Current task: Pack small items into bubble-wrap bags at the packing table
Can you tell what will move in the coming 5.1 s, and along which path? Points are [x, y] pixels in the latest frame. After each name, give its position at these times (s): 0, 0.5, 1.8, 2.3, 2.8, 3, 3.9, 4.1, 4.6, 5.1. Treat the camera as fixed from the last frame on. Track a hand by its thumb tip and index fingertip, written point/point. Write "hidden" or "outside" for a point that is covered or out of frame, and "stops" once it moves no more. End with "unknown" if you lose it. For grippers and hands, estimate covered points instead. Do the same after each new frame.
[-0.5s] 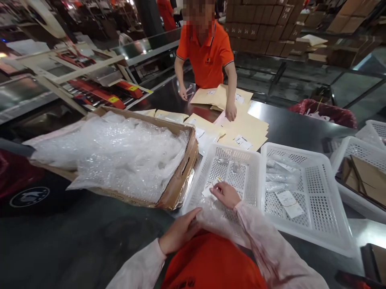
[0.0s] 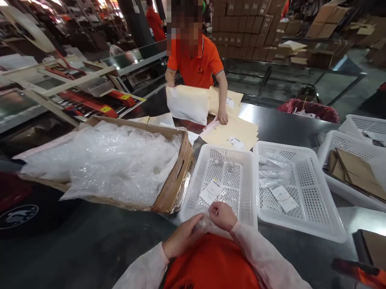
bubble-wrap bag: [205, 224] [204, 224] [225, 211] [228, 203] [230, 203] [230, 203] [230, 203] [230, 203] hidden hidden
bubble-wrap bag: hidden hidden hidden hidden [156, 138] [213, 184] [270, 202] [260, 207] [237, 219] [229, 213]
small clear bottle: [217, 162] [217, 162] [217, 162] [217, 162] [217, 162] [217, 163] [217, 165] [220, 174] [229, 209] hidden
left hand: [205, 228]/[207, 217] [205, 223]/[206, 217] [223, 205]/[229, 196] [172, 168]/[176, 169] [148, 123]/[145, 127] [185, 166]/[175, 164] [221, 170]/[222, 168] [224, 164]/[225, 159] [234, 216]/[237, 211] [227, 213]/[225, 209]
right hand: [212, 213]/[208, 214] [210, 215]/[205, 214] [220, 214]/[218, 211] [230, 190]/[227, 180] [225, 192]/[222, 188] [241, 192]/[213, 183] [279, 203]/[275, 206] unknown

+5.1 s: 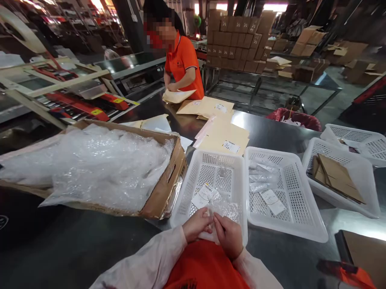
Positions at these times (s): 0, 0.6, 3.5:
bubble-wrap bag: [218, 217] [217, 213] [231, 219]
left hand: [216, 217]/[215, 213] [205, 217]/[209, 213] [230, 236]/[232, 225]
right hand: [215, 219]/[211, 214] [228, 186]/[225, 187] [240, 206]/[233, 205]

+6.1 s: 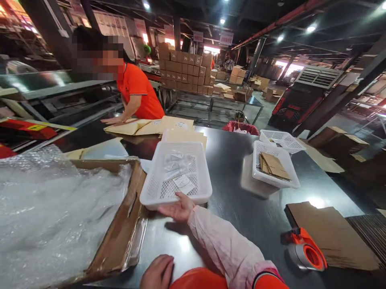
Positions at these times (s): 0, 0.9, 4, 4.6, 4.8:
bubble-wrap bag: hidden hidden [174, 167] [250, 216] [244, 236]
white plastic basket: [274, 165] [277, 163] [247, 208] stops
right hand: [173, 191]/[164, 200] [247, 177]/[247, 174] [233, 198]/[227, 184] [251, 200]/[238, 199] [252, 216]/[241, 223]

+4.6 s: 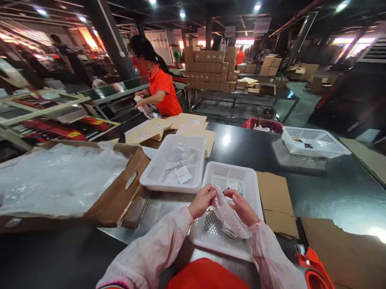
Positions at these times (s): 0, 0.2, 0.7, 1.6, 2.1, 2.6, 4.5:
bubble-wrap bag: [228, 214] [217, 231] [272, 231] [215, 241] [220, 248] [216, 243] [235, 273]
thin black brush: hidden [223, 192] [222, 191] [225, 212] [220, 230] hidden [240, 266]
left hand: [219, 189]/[216, 193] [214, 197]/[214, 197] [220, 197]/[221, 198] [221, 222]/[222, 219] [221, 241]/[218, 239] unknown
right hand: [230, 197]/[222, 195] [228, 213]/[219, 218] [278, 221]/[277, 226] [219, 257]/[218, 247] [227, 258]/[220, 252] [227, 253]/[225, 250] [226, 257]/[225, 228]

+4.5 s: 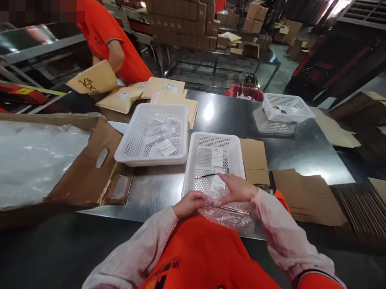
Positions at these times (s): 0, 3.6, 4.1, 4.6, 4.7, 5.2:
bubble-wrap bag: [226, 215] [209, 154] stops
bubble-wrap bag: hidden hidden [15, 88] [197, 165] [208, 166] [255, 180]
thin black brush: [206, 175] [206, 175] [206, 175] [211, 174] [212, 174] [217, 173]
left hand: [211, 206]/[210, 206] [67, 132]/[58, 136] [30, 96]/[39, 97] [185, 145]/[188, 151] [193, 147]/[197, 152] [214, 175]/[215, 175]
right hand: [218, 206]/[215, 187] [215, 171]/[214, 170] unknown

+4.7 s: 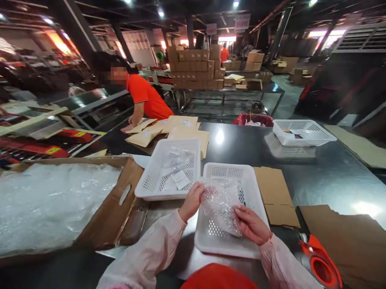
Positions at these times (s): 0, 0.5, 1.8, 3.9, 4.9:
bubble-wrap bag: [221, 205] [277, 222] [248, 245] [234, 262] [231, 234]
thin black brush: [226, 209] [231, 209] [237, 233] hidden hidden
left hand: [205, 183]/[209, 188] [228, 211]/[230, 210] [244, 258]/[237, 259] [238, 255]/[236, 250] [235, 249]/[236, 228]
right hand: [238, 207]/[234, 205] [248, 216]/[248, 222] [242, 230]/[238, 233] [236, 249]/[236, 223] [245, 245]/[240, 254]

